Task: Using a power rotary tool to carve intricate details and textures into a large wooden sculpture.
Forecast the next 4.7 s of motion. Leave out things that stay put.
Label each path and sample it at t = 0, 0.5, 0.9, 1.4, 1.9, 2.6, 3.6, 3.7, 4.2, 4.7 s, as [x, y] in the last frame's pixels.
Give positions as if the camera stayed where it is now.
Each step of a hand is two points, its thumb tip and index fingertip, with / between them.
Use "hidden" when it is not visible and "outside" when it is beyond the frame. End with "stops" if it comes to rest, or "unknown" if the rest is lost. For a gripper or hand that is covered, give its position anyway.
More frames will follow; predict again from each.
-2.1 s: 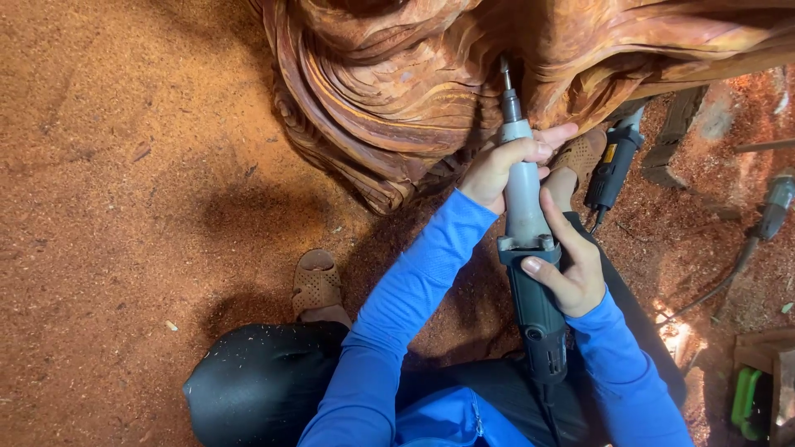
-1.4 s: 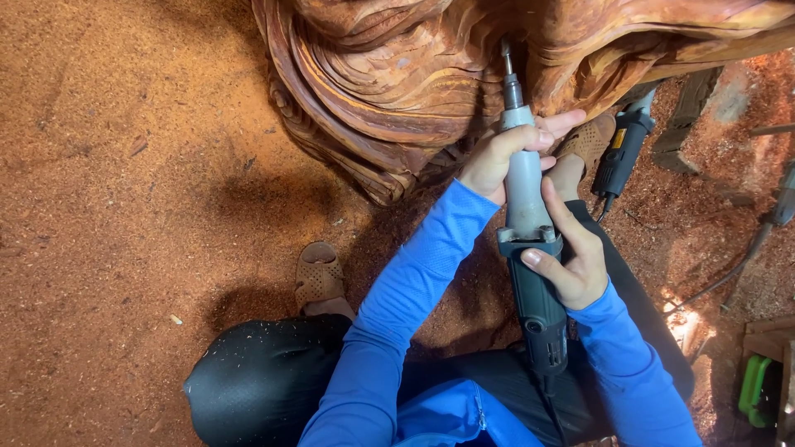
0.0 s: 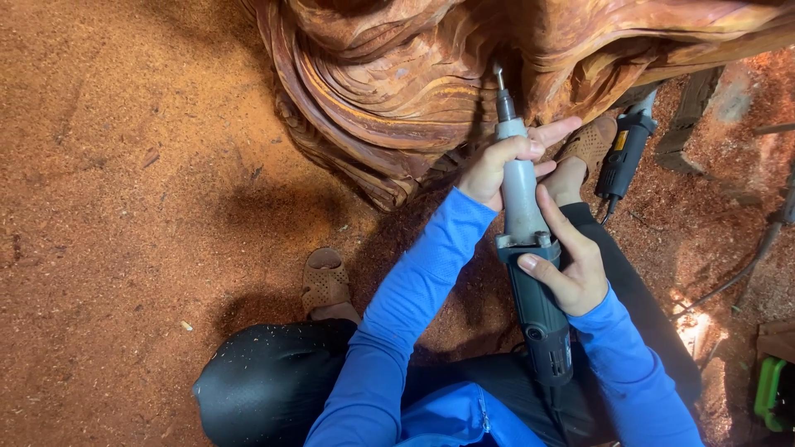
left hand: [543, 146]/[542, 156] [550, 143]/[545, 139] [549, 143]/[571, 126] [546, 136]/[560, 132] [540, 144]/[569, 126] [538, 149]/[570, 122] [535, 151]/[567, 137] [534, 153]/[566, 137] [530, 153]/[519, 171] [536, 151]/[528, 166]

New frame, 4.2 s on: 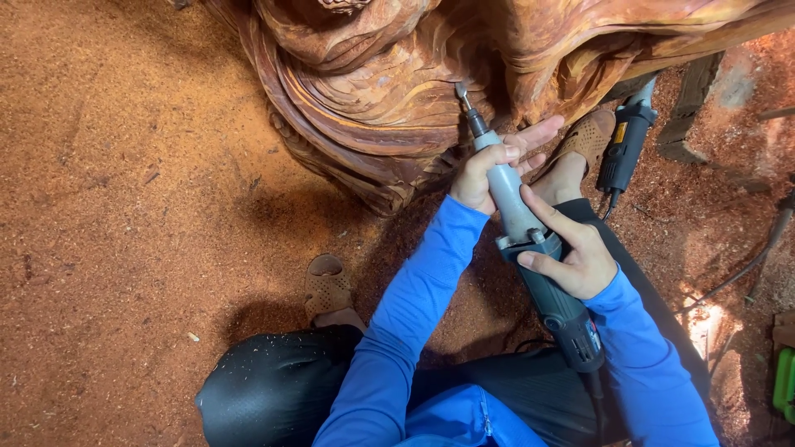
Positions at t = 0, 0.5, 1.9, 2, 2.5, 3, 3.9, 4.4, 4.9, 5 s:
gray and dark green rotary tool: [527, 238] [529, 237] [550, 229] stops
left hand: [521, 151]/[512, 170] [527, 149]/[521, 165] [549, 135]/[572, 127] [550, 133]/[567, 130] [540, 136]/[575, 119] [535, 142]/[568, 122] [540, 140]/[571, 124] [542, 133]/[574, 123] stops
right hand: [523, 259]/[529, 195] [524, 256]/[532, 194] [545, 243]/[554, 173] [542, 244]/[550, 175] [546, 247]/[554, 182] [543, 249]/[548, 186] [547, 248]/[552, 185] [549, 245]/[556, 180] stops

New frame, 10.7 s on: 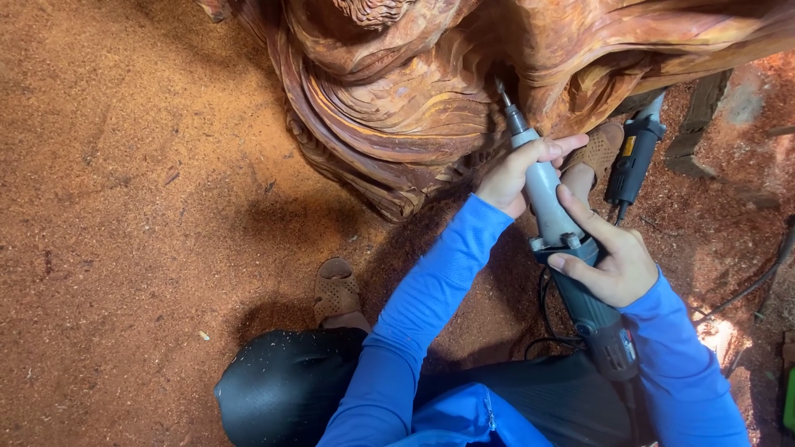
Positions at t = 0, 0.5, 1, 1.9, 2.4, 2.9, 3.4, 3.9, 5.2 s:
left hand: [554, 147]/[582, 139] [554, 151]/[586, 137] [551, 150]/[580, 142] [549, 159]/[578, 138] [538, 156]/[570, 145] [548, 156]/[575, 140] [546, 154]/[578, 145] [546, 152]/[576, 139] [549, 147]/[580, 139]

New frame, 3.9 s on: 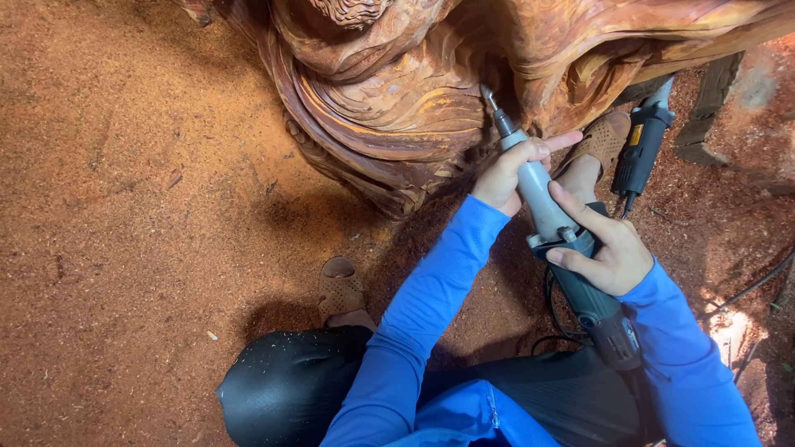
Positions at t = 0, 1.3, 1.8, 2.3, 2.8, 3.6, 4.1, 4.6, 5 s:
left hand: [544, 146]/[575, 131] [546, 141]/[579, 131] [548, 149]/[577, 134] [547, 157]/[577, 132] [551, 153]/[578, 132] [549, 152]/[577, 131] [534, 160]/[522, 162] [538, 149]/[567, 144] [541, 148]/[567, 151]

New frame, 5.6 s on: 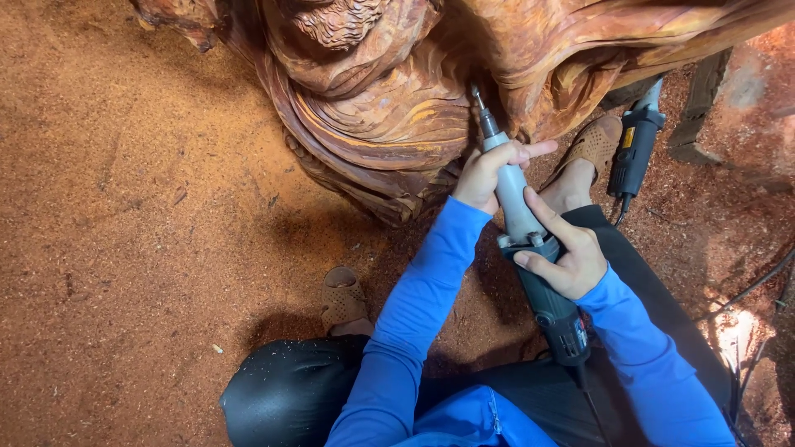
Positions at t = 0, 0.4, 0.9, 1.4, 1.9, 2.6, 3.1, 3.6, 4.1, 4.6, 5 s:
gray and dark green rotary tool: [528, 241] [529, 239] [531, 242] [532, 243] [532, 243] [538, 242] [543, 250] [544, 214] [553, 190] [534, 228] [527, 241]
left hand: [530, 153]/[524, 162] [534, 153]/[526, 164] [530, 162]/[522, 172] [532, 161]/[521, 172] [528, 158]/[516, 170] [532, 161]/[527, 173] [532, 161]/[554, 155] [485, 155]/[490, 159] [488, 147]/[503, 135] [517, 177]/[513, 187] [536, 194]/[533, 205]
right hand: [520, 256]/[530, 196] [522, 257]/[532, 197] [523, 259]/[530, 199] [524, 262]/[530, 200] [527, 262]/[529, 202] [535, 260]/[538, 200] [540, 269]/[540, 206] [610, 292]/[591, 198] [630, 244]/[603, 174] [571, 283]/[559, 229] [551, 292]/[539, 244]

